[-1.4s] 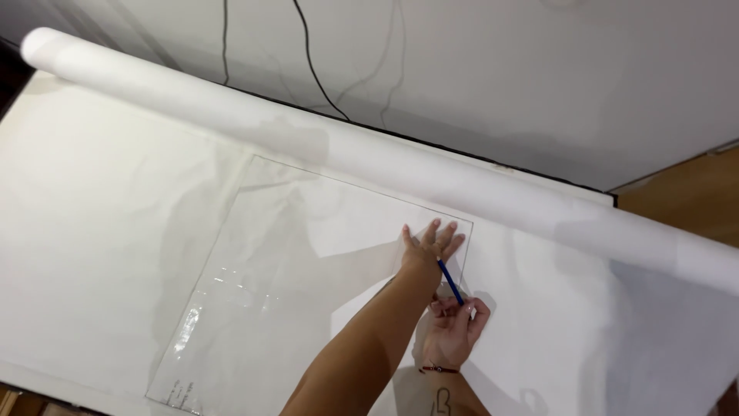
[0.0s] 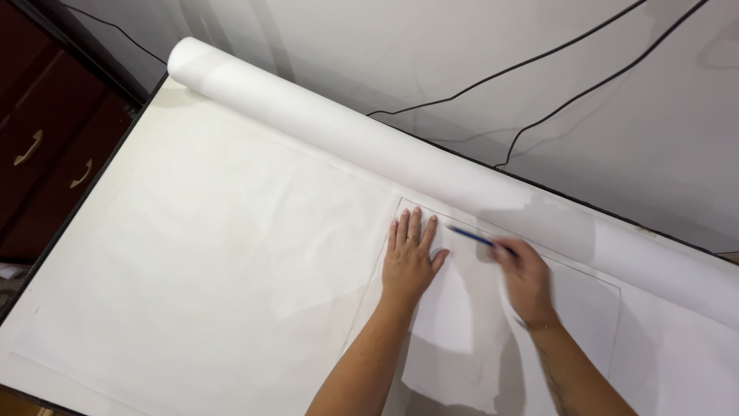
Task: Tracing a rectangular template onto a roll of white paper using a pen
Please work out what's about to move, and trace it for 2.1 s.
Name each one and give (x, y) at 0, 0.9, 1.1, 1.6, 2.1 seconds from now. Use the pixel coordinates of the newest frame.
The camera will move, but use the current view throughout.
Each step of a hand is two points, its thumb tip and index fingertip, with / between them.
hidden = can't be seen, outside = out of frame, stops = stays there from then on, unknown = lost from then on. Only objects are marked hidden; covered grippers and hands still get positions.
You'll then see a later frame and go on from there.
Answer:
blue pen: (478, 239) (433, 202) (468, 217) (574, 265) (693, 361)
right hand: (498, 249)/(493, 240) (453, 207)/(444, 202) (491, 221)/(482, 216) (606, 275)/(591, 267) (711, 381)/(715, 376)

